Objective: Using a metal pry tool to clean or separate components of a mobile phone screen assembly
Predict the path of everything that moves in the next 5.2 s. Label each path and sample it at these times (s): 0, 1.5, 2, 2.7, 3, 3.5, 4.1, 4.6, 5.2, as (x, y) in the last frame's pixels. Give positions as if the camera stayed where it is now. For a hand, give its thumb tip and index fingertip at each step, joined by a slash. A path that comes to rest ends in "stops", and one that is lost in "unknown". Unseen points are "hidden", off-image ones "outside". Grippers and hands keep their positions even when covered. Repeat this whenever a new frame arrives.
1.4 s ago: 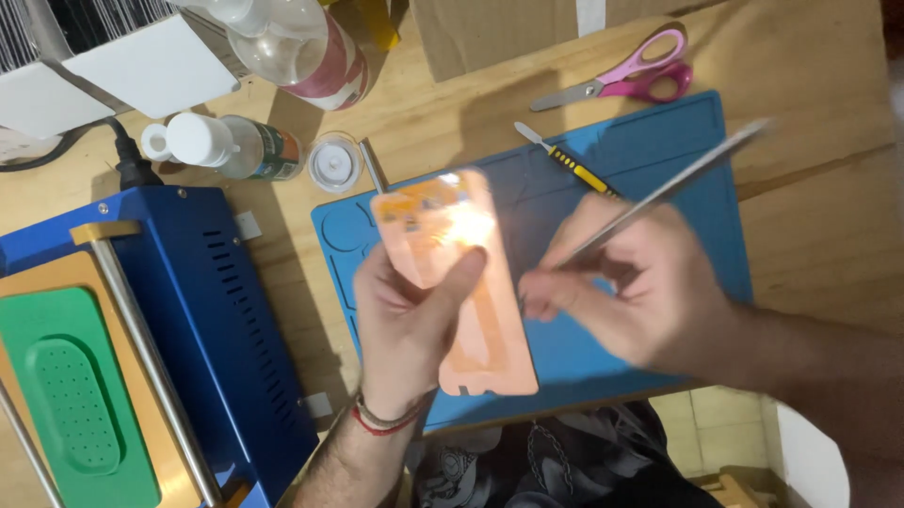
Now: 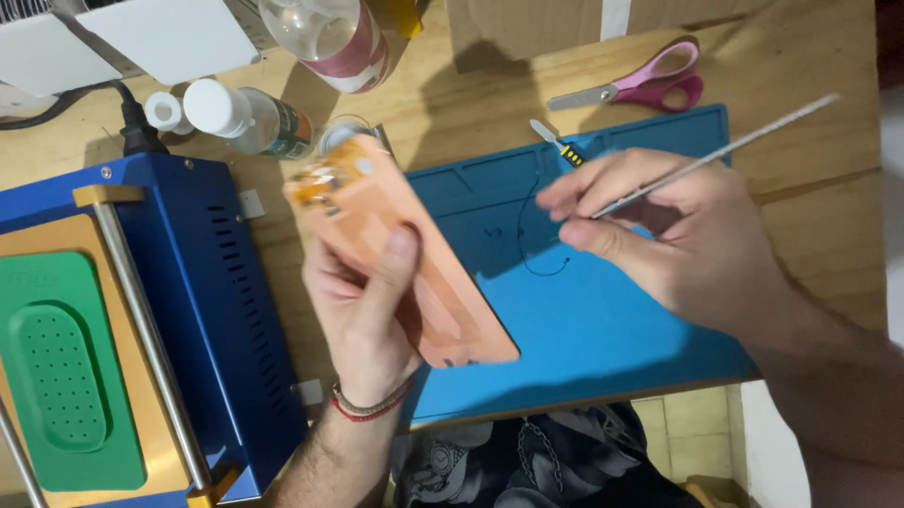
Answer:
copper-backed phone screen assembly: (400, 254) (519, 307) (520, 307) (516, 298) (511, 296) (515, 308) stops
long metal scalpel-like pry tool: (695, 165) (770, 220) (771, 208) (773, 198) (779, 185) stops
left hand: (402, 237)/(377, 217) (546, 302)/(532, 258) (550, 301)/(533, 267) (549, 294)/(537, 272) (545, 293)/(527, 268) (543, 301)/(535, 261) (543, 303)/(533, 271) (543, 303)/(530, 266) (543, 297)/(532, 257)
right hand: (563, 232)/(572, 226) (641, 244)/(669, 230) (640, 224)/(677, 217) (625, 227)/(671, 216) (615, 229)/(656, 218) (628, 233)/(672, 219) (630, 228)/(665, 217) stops

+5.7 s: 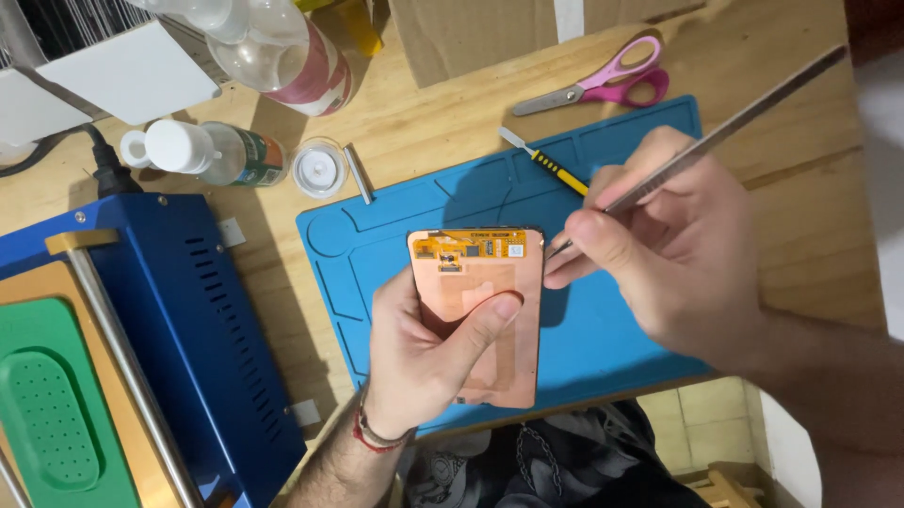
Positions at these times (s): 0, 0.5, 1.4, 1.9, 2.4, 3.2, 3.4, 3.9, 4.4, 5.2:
copper-backed phone screen assembly: (477, 316) (479, 315) (473, 324) (476, 327) (468, 318) (469, 318) (472, 299) (482, 335) (464, 330) (467, 307)
long metal scalpel-like pry tool: (692, 154) (654, 152) (604, 203) (647, 229) (650, 241) (642, 248) (631, 266) (727, 187) (722, 200) (701, 175)
left hand: (513, 303)/(501, 257) (508, 301)/(502, 254) (498, 306)/(490, 265) (504, 308)/(501, 268) (497, 303)/(489, 254) (500, 308)/(491, 272) (499, 290)/(495, 280) (505, 321)/(503, 278) (486, 309)/(485, 269) (497, 288)/(490, 245)
right hand: (576, 220)/(600, 210) (569, 213)/(597, 203) (547, 272)/(536, 254) (566, 218)/(549, 252) (535, 271)/(532, 284) (541, 265)/(548, 282) (545, 245)/(570, 275) (618, 147)/(644, 235) (646, 218)/(732, 148) (563, 227)/(597, 204)

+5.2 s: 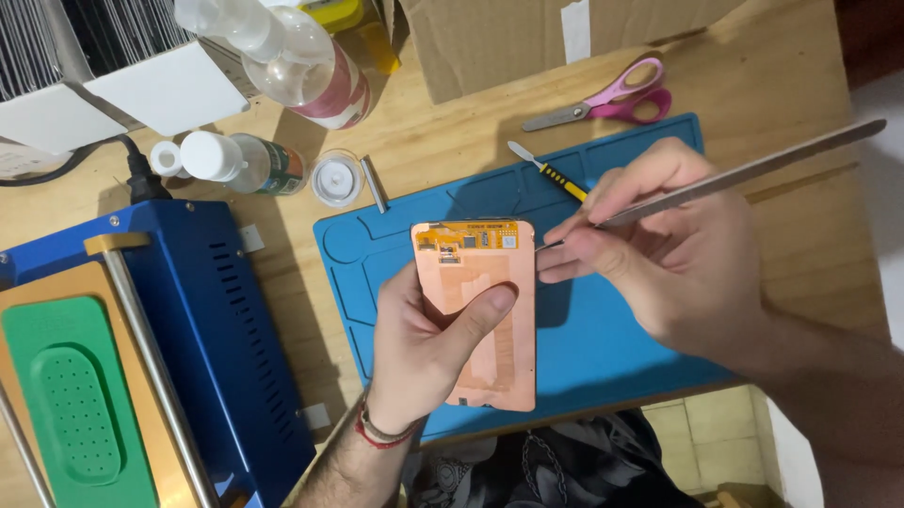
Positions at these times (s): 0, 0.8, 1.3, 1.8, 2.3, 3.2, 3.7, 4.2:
copper-backed phone screen assembly: (477, 312) (477, 315) (473, 314) (474, 320) (473, 322) (473, 324) (462, 316) (448, 297)
long metal scalpel-like pry tool: (699, 189) (705, 191) (697, 194) (689, 202) (705, 231) (686, 187) (635, 212) (579, 269)
left hand: (506, 294)/(499, 253) (507, 297)/(502, 257) (503, 294)/(499, 251) (499, 290)/(501, 263) (497, 289)/(500, 259) (504, 296)/(505, 262) (487, 287)/(485, 260) (467, 269)/(463, 243)
right hand: (570, 236)/(602, 215) (569, 240)/(601, 219) (561, 240)/(591, 221) (556, 247)/(582, 232) (555, 257)/(566, 244) (552, 253)/(557, 243) (525, 296)/(534, 301) (516, 347)/(522, 351)

